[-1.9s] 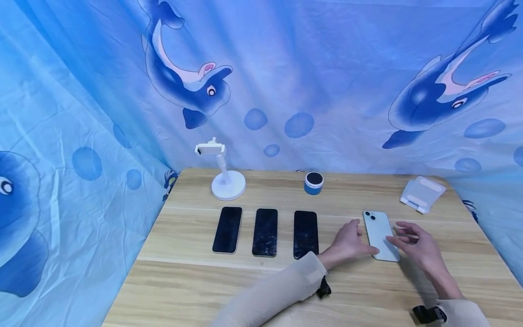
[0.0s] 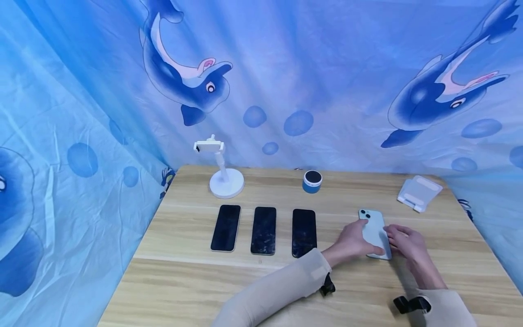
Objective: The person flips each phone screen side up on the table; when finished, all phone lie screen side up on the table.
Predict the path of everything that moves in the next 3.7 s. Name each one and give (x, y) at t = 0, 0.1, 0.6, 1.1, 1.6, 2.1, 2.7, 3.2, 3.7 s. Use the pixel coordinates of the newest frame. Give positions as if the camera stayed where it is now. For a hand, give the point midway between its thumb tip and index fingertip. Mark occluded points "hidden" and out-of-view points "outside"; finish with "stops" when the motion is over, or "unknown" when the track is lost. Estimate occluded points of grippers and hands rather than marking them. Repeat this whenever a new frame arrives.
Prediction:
light blue smartphone: (375, 233) (374, 233) (374, 233) (370, 228) (366, 224) (361, 228) (354, 231) (348, 233) (346, 234)
left hand: (375, 238) (376, 239) (379, 241) (381, 236) (373, 232) (362, 231) (349, 234) (338, 237) (335, 237)
right hand: (390, 227) (390, 227) (388, 229) (379, 227) (369, 227) (362, 226) (356, 230) (350, 231) (348, 231)

